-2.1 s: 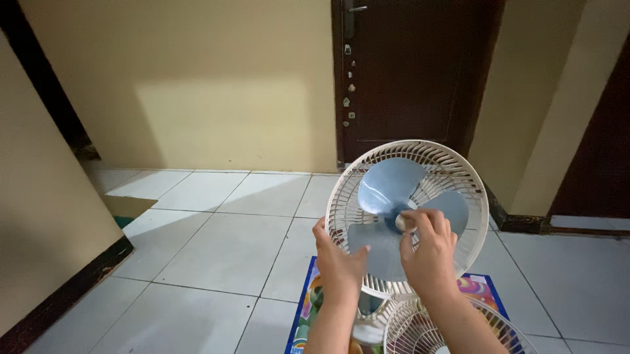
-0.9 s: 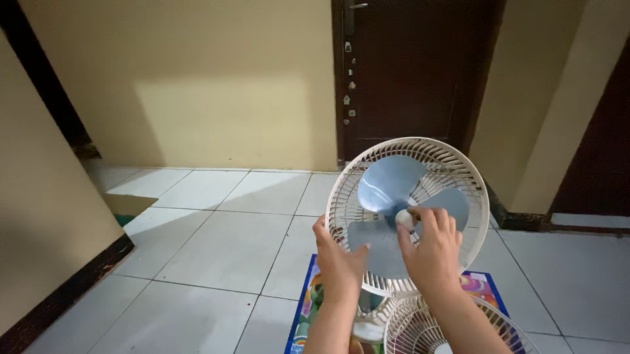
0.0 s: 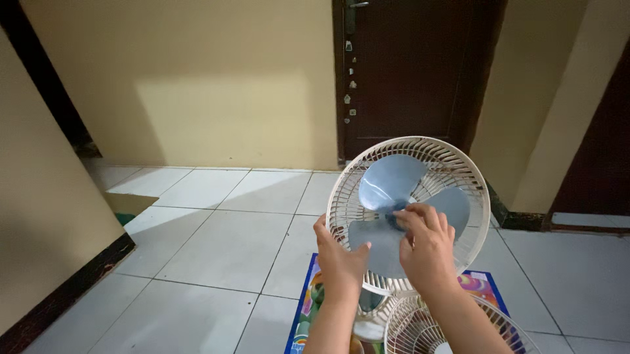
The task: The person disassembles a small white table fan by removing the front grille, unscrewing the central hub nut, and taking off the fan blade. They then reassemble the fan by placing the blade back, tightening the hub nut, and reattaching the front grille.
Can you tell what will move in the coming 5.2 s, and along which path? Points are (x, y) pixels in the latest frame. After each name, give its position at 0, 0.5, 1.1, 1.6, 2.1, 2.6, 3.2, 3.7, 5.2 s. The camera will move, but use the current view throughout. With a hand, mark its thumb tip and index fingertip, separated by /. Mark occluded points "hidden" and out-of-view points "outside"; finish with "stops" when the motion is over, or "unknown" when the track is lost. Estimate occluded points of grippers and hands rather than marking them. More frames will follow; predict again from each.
right hand: (408, 239)/(397, 215) (400, 230)/(412, 212) (409, 237)/(399, 216) (406, 233)/(396, 219) (400, 228)/(420, 215) (405, 231)/(410, 213) (404, 238)/(400, 215) (407, 234)/(396, 222) (402, 235)/(392, 221)

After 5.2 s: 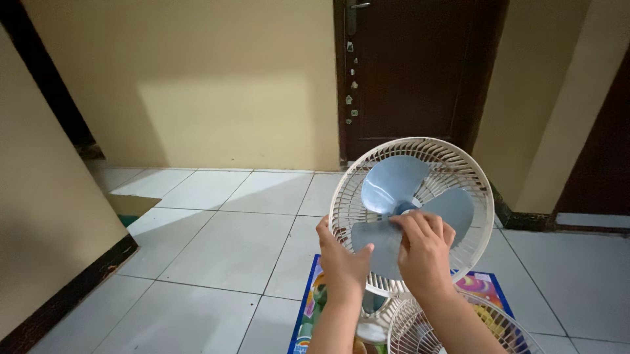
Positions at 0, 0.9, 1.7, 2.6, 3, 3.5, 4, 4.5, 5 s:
right hand: (404, 236)/(393, 221) (403, 234)/(399, 214) (403, 228)/(418, 213) (407, 230)/(425, 216) (408, 230)/(419, 214) (414, 241)/(406, 219) (400, 233)/(418, 209) (406, 227)/(418, 215) (414, 236)/(405, 217)

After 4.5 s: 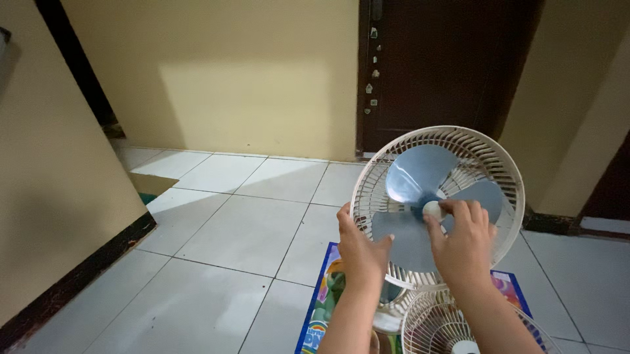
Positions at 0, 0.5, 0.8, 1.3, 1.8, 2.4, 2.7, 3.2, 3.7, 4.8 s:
right hand: (427, 218)/(441, 207) (435, 228)/(427, 208) (421, 223)/(445, 198) (430, 228)/(434, 205) (422, 227)/(432, 205) (429, 225)/(435, 205) (432, 229)/(428, 206) (424, 221)/(440, 206) (429, 229)/(427, 209) (432, 228)/(429, 206)

